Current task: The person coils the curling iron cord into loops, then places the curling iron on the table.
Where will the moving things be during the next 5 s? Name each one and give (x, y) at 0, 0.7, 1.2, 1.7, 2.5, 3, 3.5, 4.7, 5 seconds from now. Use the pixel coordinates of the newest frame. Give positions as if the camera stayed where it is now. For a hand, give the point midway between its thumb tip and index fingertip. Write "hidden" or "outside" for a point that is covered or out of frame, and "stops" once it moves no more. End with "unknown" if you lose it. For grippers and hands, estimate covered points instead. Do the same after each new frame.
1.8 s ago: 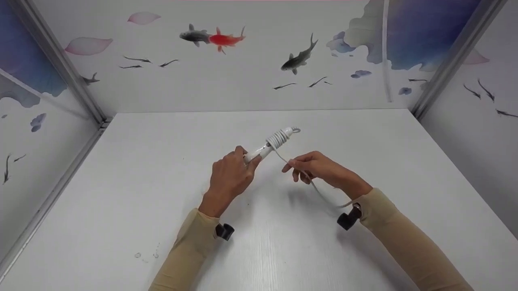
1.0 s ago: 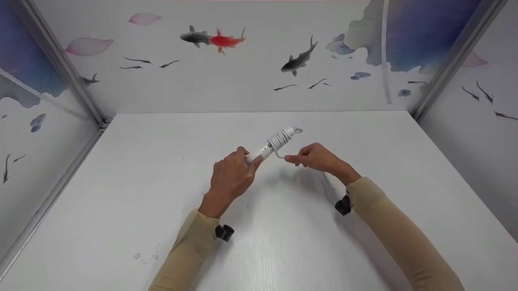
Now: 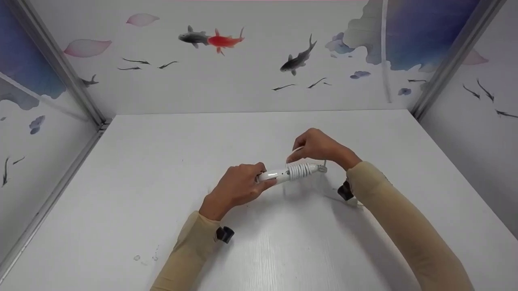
white curling iron with cord: (284, 174) (275, 170) (268, 162) (266, 155) (273, 157) (281, 172) (284, 181) (270, 162) (269, 159)
left hand: (273, 180) (267, 176) (260, 169) (257, 164) (262, 166) (269, 178) (273, 184) (261, 169) (260, 167)
right hand: (293, 161) (284, 156) (284, 161) (289, 187) (296, 177) (298, 164) (287, 160) (285, 167) (286, 173)

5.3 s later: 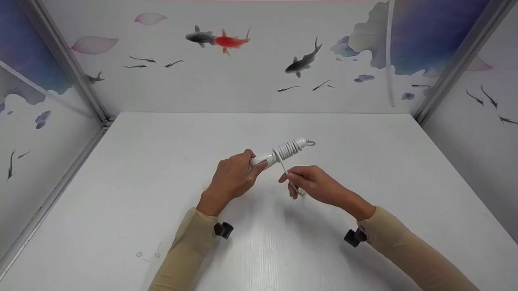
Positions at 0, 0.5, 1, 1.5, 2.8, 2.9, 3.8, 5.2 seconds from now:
white curling iron with cord: (273, 157) (273, 157) (277, 159) (286, 176) (277, 164) (277, 163) (282, 169) (279, 181)
left hand: (264, 165) (264, 164) (267, 167) (274, 181) (268, 171) (267, 169) (271, 175) (273, 183)
right hand: (286, 181) (284, 188) (287, 177) (299, 170) (289, 174) (288, 178) (286, 186) (283, 169)

